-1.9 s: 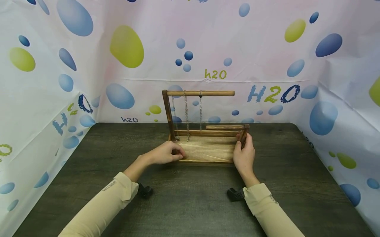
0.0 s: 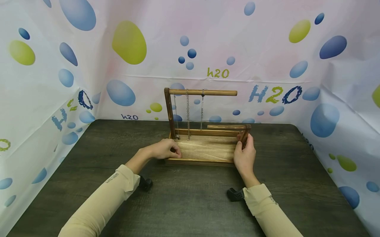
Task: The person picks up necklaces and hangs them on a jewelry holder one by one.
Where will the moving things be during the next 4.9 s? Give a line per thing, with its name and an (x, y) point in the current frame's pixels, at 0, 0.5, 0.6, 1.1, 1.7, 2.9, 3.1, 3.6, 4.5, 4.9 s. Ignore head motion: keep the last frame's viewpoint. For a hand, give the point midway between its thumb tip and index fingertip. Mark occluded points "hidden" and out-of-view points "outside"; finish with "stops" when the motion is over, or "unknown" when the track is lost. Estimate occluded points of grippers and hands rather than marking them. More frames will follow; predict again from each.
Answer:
thin silver chain necklace: hidden hidden hidden hidden hidden (180, 150) (183, 146) (186, 143) stops
left hand: (180, 159) (179, 159) (179, 159) (181, 159) (181, 156) (184, 140) (184, 138) (186, 136) (189, 133) (191, 130)

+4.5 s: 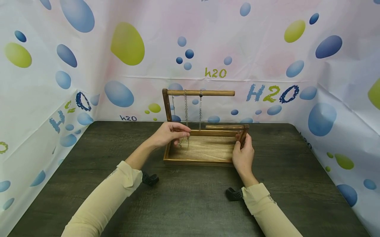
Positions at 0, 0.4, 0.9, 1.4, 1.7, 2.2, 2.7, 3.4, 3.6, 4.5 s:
thin silver chain necklace: (185, 143) (186, 142) (187, 140) (190, 138) (192, 135) (195, 130) (197, 128) (199, 126) (200, 125) (201, 122)
left hand: (187, 133) (189, 130) (191, 127) (193, 124) (194, 122) (198, 117) (200, 114) (202, 112) (202, 112) (203, 109)

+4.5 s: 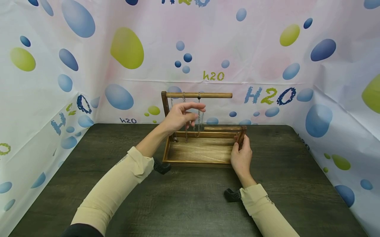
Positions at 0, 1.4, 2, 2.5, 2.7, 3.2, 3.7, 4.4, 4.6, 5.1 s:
thin silver chain necklace: (200, 123) (208, 118) (210, 114) (213, 112) (214, 112) (219, 110) (223, 109) (229, 109) stops
left hand: (201, 111) (211, 106) (215, 101) (219, 97) (220, 96) (224, 95) (228, 94) (234, 94) stops

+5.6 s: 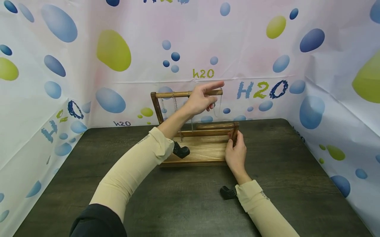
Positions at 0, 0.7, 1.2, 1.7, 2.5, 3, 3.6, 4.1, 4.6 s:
thin silver chain necklace: (218, 104) (211, 104) (208, 105) (204, 106) (198, 109) (197, 109) (199, 105) stops
left hand: (221, 90) (216, 89) (210, 89) (206, 90) (201, 93) (201, 97) (203, 111) (208, 120) (209, 127)

